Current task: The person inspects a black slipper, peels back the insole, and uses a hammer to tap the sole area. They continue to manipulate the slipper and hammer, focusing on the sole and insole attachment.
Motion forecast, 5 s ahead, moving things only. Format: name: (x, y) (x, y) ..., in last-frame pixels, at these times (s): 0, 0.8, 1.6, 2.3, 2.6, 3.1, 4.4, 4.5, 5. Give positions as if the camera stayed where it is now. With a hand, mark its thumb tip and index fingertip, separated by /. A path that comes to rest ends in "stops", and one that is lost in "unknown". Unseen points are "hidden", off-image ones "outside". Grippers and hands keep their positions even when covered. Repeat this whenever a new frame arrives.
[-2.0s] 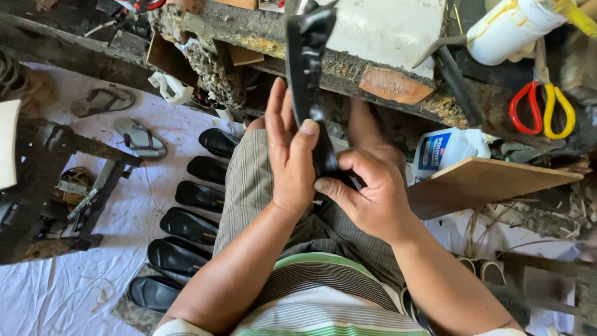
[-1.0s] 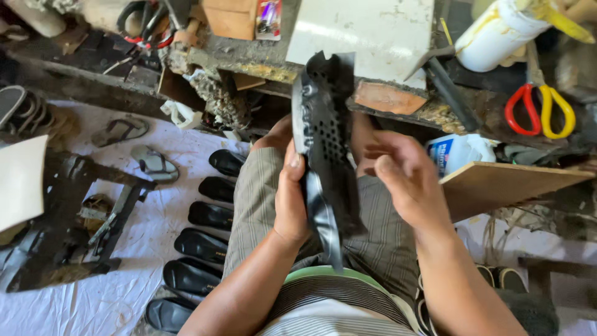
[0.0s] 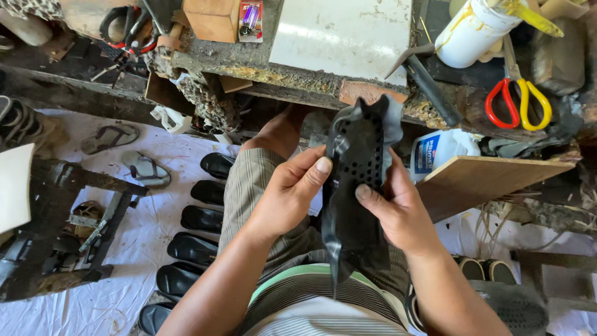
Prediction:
black perforated slipper sole with leather covering: (359, 185) (359, 182) (352, 185) (359, 180) (360, 174) (373, 168) (330, 198) (335, 200) (330, 204)
left hand: (330, 162)/(342, 151) (328, 173)/(333, 159) (328, 174)/(327, 162) (332, 192)/(340, 182) (331, 193)/(333, 178) (336, 207)/(339, 197) (311, 166)/(316, 143) (312, 170)/(319, 147) (316, 173)/(323, 157)
right hand: (355, 187)/(375, 134) (362, 191)/(383, 140) (353, 188)/(372, 142) (363, 185)/(383, 139) (356, 179)/(380, 134) (370, 169)/(400, 127) (360, 184)/(347, 160) (374, 173)/(353, 169) (353, 168)/(354, 179)

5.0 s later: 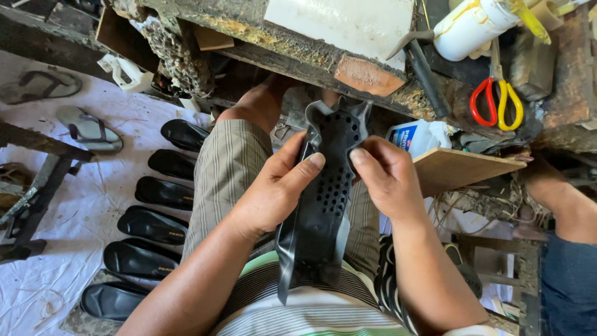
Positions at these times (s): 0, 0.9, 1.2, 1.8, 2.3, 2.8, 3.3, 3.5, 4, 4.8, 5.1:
black perforated slipper sole with leather covering: (326, 187) (315, 178) (316, 180) (309, 174) (304, 167) (292, 161) (280, 151) (281, 157) (250, 139) (302, 142) (322, 161)
left hand: (316, 152)/(324, 135) (300, 134)/(306, 117) (299, 134)/(305, 117) (290, 132)/(295, 111) (284, 124)/(288, 103) (265, 124)/(265, 106) (257, 118)/(253, 93) (256, 128)/(251, 99) (245, 157)/(245, 119) (279, 91)/(305, 106) (306, 115)/(323, 133)
right hand: (354, 151)/(352, 162) (344, 149)/(341, 172) (343, 150)/(346, 171) (333, 166)/(335, 181) (335, 171)/(339, 191) (324, 185)/(335, 203) (312, 186)/(326, 205) (304, 177)/(314, 201) (252, 152)/(263, 159) (305, 149)/(310, 144) (322, 160)/(327, 159)

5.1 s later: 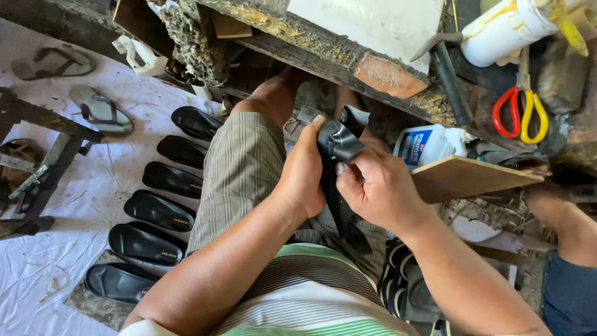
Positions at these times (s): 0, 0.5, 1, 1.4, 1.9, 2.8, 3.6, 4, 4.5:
black perforated slipper sole with leather covering: (336, 163) (340, 182) (341, 175) (347, 185) (337, 183) (328, 186) (328, 179) (323, 178) (329, 178)
left hand: (322, 114)/(338, 134) (318, 115)/(345, 136) (319, 127)/(342, 135) (329, 131)/(349, 153) (316, 145)/(335, 137) (316, 162)/(331, 153) (319, 154)/(340, 147) (318, 150)/(335, 138) (326, 149)/(346, 139)
right hand: (336, 162)/(341, 161) (339, 171)/(346, 156) (341, 176)/(344, 171) (350, 171)/(353, 167) (340, 183)/(344, 182) (320, 210)/(323, 201) (332, 197)/(335, 193) (329, 194)/(336, 180) (339, 194)/(337, 190)

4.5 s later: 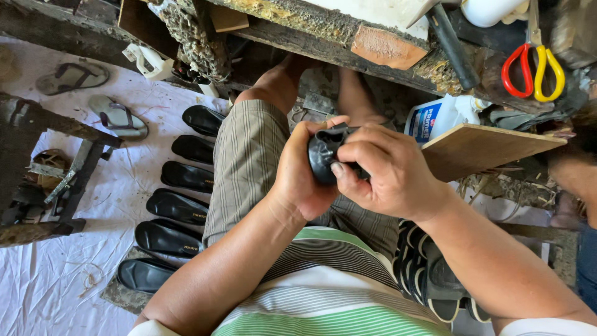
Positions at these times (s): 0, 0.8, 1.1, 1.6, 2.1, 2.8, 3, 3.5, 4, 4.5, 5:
black perforated slipper sole with leather covering: (328, 151) (333, 145) (339, 140) (340, 138) (345, 139) (348, 134) (348, 132) (348, 103) (340, 121) (343, 122) (336, 95)
left hand: (324, 124)/(345, 113) (325, 125)/(342, 111) (324, 128)/(340, 110) (325, 125)/(343, 105) (327, 133)/(336, 101) (334, 110)/(360, 134) (334, 111)/(359, 134) (334, 108)/(334, 107) (323, 97)/(348, 120) (330, 105)/(352, 125) (325, 111)/(329, 97)
right hand: (337, 162)/(335, 159) (339, 161)/(336, 157) (338, 162)/(343, 160) (337, 161)/(340, 152) (344, 170)/(349, 155) (341, 180)/(338, 171) (345, 180)/(343, 179) (346, 181)/(353, 171) (343, 173)/(345, 151) (338, 176)/(350, 172) (340, 176)/(343, 157)

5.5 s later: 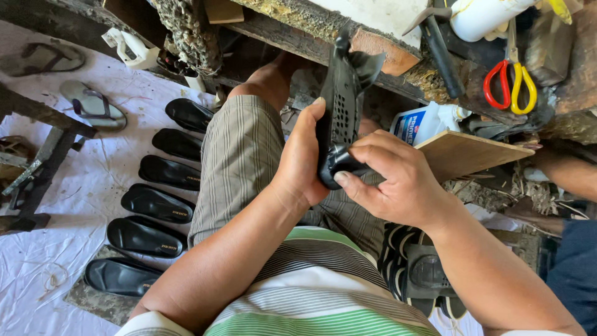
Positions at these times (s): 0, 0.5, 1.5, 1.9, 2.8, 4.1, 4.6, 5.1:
black perforated slipper sole with leather covering: (342, 112) (338, 86) (343, 84) (324, 88) (330, 95) (337, 88) (367, 87) (418, 55)
left hand: (326, 91)/(349, 114) (322, 102)/(329, 86) (320, 101)/(329, 80) (298, 88)/(356, 94) (300, 92)/(355, 98) (298, 99)/(349, 99) (317, 82)/(364, 92) (362, 147)/(364, 125)
right hand: (344, 166)/(347, 160) (341, 169)/(342, 158) (343, 165)/(346, 154) (348, 175)/(343, 156) (340, 175)/(345, 169) (343, 169)/(351, 169) (398, 131)/(370, 118) (432, 110)/(422, 86)

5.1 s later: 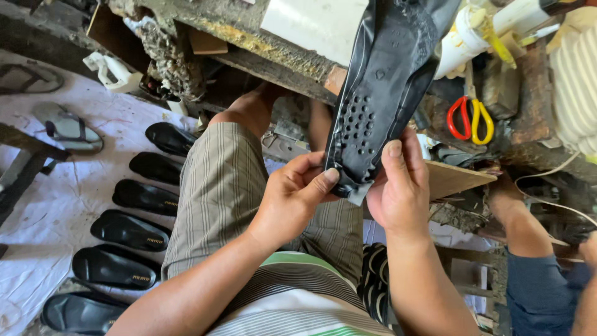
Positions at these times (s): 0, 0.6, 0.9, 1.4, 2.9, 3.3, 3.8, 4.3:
black perforated slipper sole with leather covering: (381, 93) (364, 113) (311, 172) (308, 161) (293, 185) (296, 184) (316, 173) (319, 181)
left hand: (334, 174)/(336, 154) (327, 173)/(330, 166) (313, 166)/(318, 145) (307, 194)/(305, 137) (277, 160)/(291, 164) (277, 164)/(291, 165) (295, 158)/(310, 144) (302, 158)/(316, 156)
right hand: (394, 142)/(385, 120) (364, 172)/(357, 150) (328, 198)/(315, 190) (305, 174)/(310, 162) (294, 195)/(296, 182) (294, 194)/(298, 195) (308, 202)/(311, 182) (315, 210)/(317, 208)

